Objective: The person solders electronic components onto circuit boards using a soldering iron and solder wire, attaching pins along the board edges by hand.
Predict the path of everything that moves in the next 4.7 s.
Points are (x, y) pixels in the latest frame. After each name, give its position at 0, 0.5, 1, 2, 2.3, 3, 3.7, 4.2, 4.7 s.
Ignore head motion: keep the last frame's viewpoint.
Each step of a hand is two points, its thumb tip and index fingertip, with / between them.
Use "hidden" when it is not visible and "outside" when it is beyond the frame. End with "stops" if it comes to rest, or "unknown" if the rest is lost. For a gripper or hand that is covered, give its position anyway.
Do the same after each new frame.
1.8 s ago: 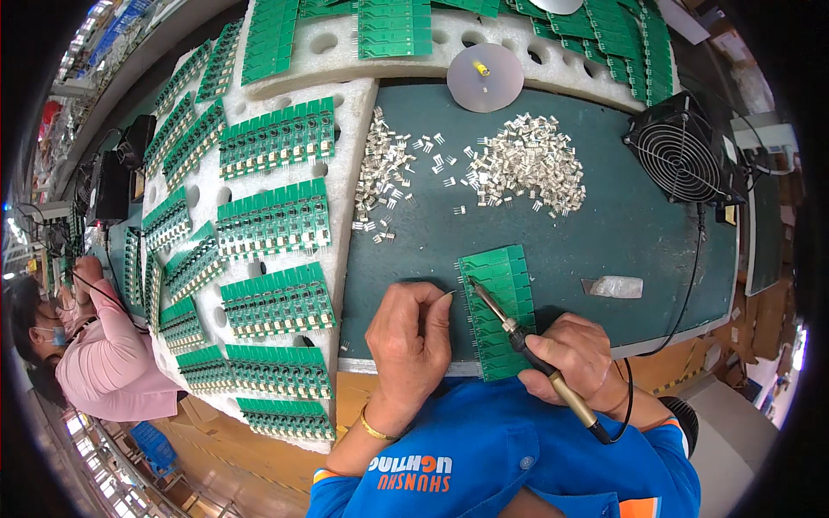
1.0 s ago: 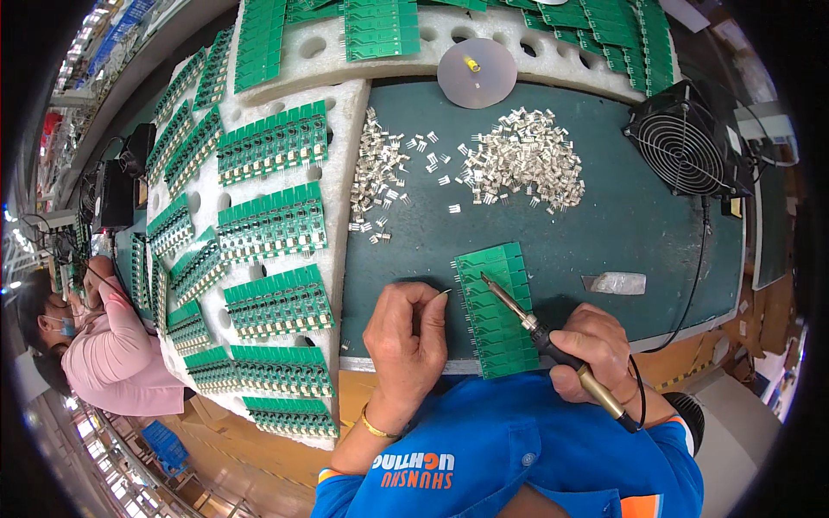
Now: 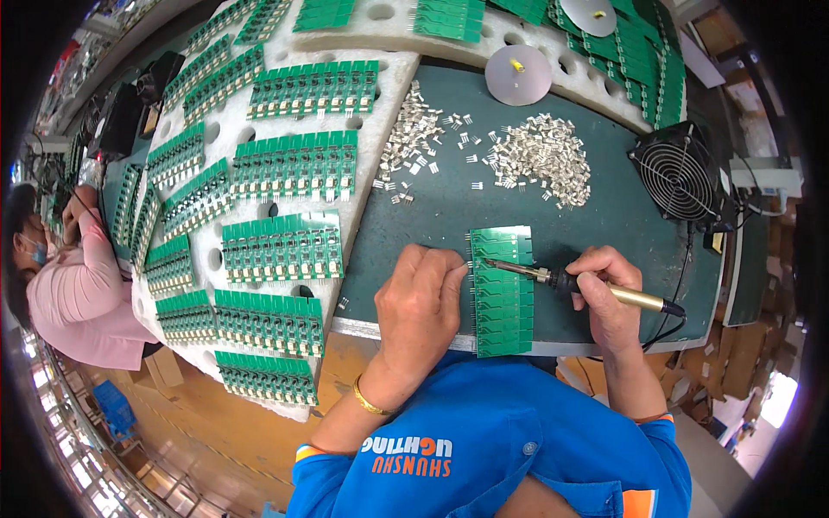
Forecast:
soldering iron with gold and black handle: (576, 285) (574, 274) (575, 267) (573, 261) (573, 262) (592, 279) (578, 309) (562, 330) (552, 335)
thin piece of solder wire: (466, 265) (471, 262) hidden hidden hidden (445, 269) (464, 269) stops
left hand: (454, 266)/(452, 267) (461, 267)/(460, 265) (464, 267)/(462, 265) (464, 265)/(465, 265) (464, 265)/(464, 265) (438, 271)/(432, 274) (451, 273)/(447, 274) (452, 273)/(449, 272) (456, 271)/(453, 270)
right hand: (579, 276)/(571, 271) (572, 269)/(568, 264) (568, 267)/(565, 257) (566, 264)/(562, 255) (562, 264)/(561, 255) (590, 276)/(581, 271) (581, 317)/(560, 300) (556, 341)/(547, 313) (542, 355)/(542, 320)

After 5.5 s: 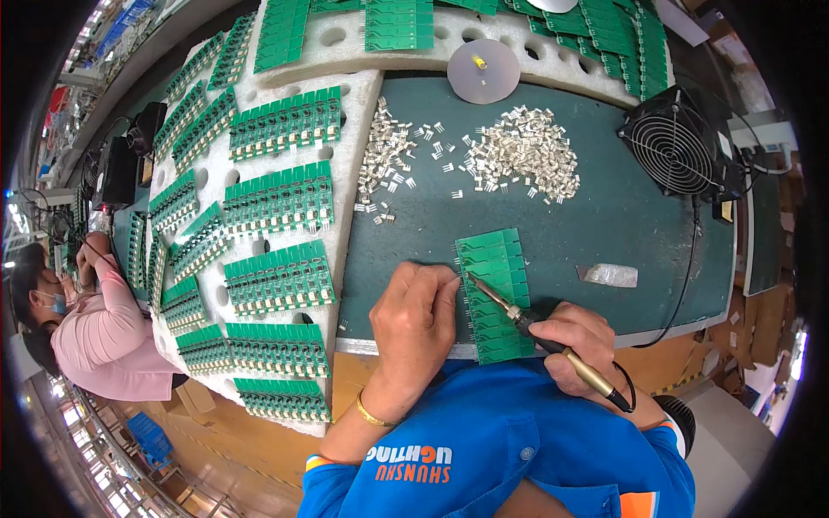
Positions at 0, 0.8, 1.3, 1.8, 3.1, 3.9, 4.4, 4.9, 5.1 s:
soldering iron with gold and black handle: (545, 339) (545, 340) (545, 341) (544, 341) (530, 294) (545, 291) (554, 276) (558, 271) (552, 274)
green circuit board panel: (496, 295) (496, 295) (496, 295) (496, 295) (490, 299) (498, 294) (502, 292) (499, 295) (481, 306)
thin piece of solder wire: (462, 276) hidden hidden hidden (438, 307) (425, 285) (430, 293) (422, 301) (427, 333)
left hand: (449, 281)/(447, 281) (450, 282)/(449, 280) (449, 283)/(448, 281) (449, 286)/(450, 283) (443, 298)/(440, 287) (461, 286)/(462, 279) (472, 299)/(468, 285) (465, 306)/(466, 276) (468, 314)/(476, 295)
right hand: (540, 365)/(536, 326) (536, 369)/(536, 330) (537, 370)/(535, 332) (538, 370)/(534, 332) (506, 324)/(520, 308) (513, 318)/(536, 309) (521, 304)/(544, 290) (517, 300)/(546, 286) (513, 302)/(541, 288)

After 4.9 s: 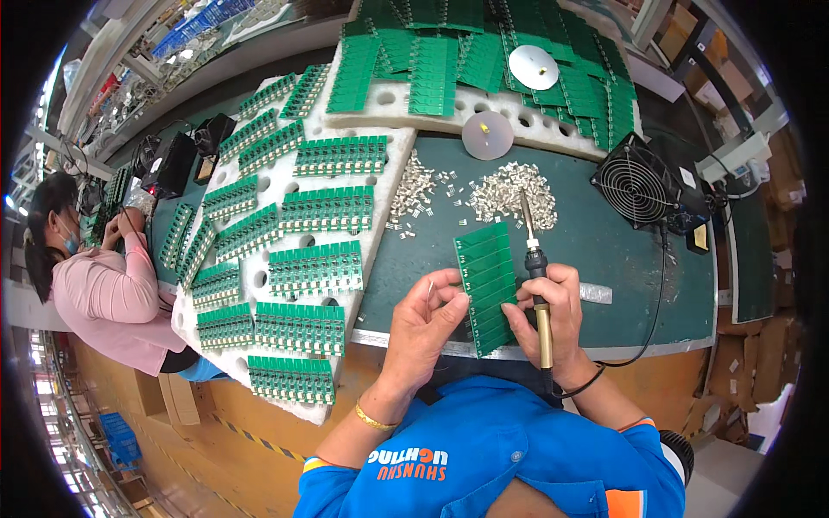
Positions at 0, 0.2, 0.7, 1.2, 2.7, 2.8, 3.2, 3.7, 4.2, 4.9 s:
soldering iron with gold and black handle: (536, 275) (531, 276) (558, 282) (542, 250) (585, 262) (592, 261) (608, 271) (599, 261) (589, 264) (594, 254)
green circuit board panel: (490, 289) (476, 298) (485, 307) (515, 317) (524, 323) (524, 322) (524, 325) (520, 327) (515, 327) (513, 308)
thin piece of solder wire: (430, 293) (431, 322) (446, 308) hidden hidden hidden hidden hidden hidden hidden
left hand: (463, 296)/(465, 277) (465, 305)/(472, 294) (471, 312)/(475, 298) (497, 321)/(498, 303) (511, 320)/(518, 305) (510, 318)/(517, 304) (504, 313)/(516, 308) (493, 308)/(514, 296) (490, 300)/(514, 293) (480, 293)/(500, 290)
right hand: (506, 304)/(526, 281) (502, 305)/(522, 282) (526, 320)/(545, 296) (502, 293)/(533, 248) (563, 286)/(575, 260) (573, 285)/(582, 263) (591, 281)/(599, 272) (577, 274)/(590, 262) (559, 281)/(580, 264) (567, 269)/(585, 254)

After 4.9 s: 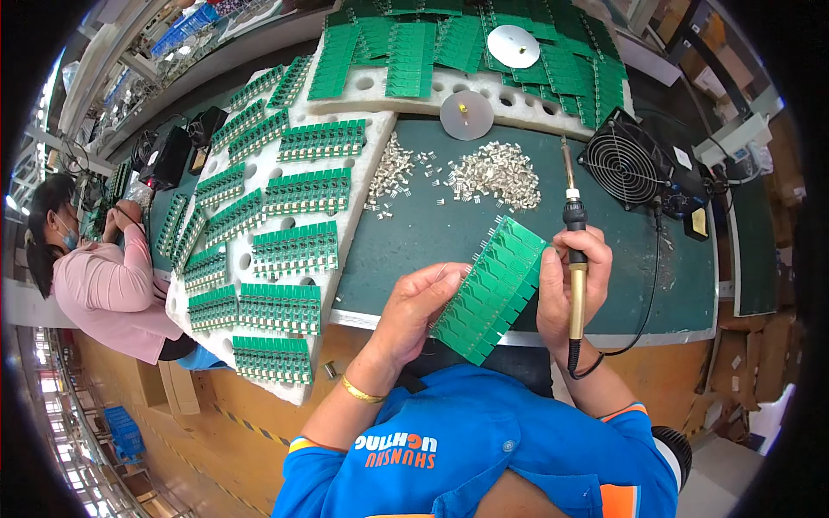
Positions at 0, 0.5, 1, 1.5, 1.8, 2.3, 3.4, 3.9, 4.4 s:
soldering iron with gold and black handle: (575, 233) (576, 234) (572, 237) (571, 239) (558, 243) (561, 242) (570, 240) stops
green circuit board panel: (490, 290) (491, 280) (488, 283) (488, 281) (481, 284) (480, 282) stops
left hand: (455, 273)/(479, 272) (432, 297)/(450, 294) (430, 301)/(447, 299) (428, 299)/(445, 298) (421, 304)/(436, 303) (417, 302)/(433, 303) (411, 286)/(435, 291) (407, 279)/(430, 285) (407, 279)/(431, 286)
right hand: (547, 249)/(564, 232) (546, 247)/(566, 231) (542, 254)/(563, 235) (541, 252)/(559, 238) (532, 255)/(549, 243) (537, 253)/(554, 242) stops

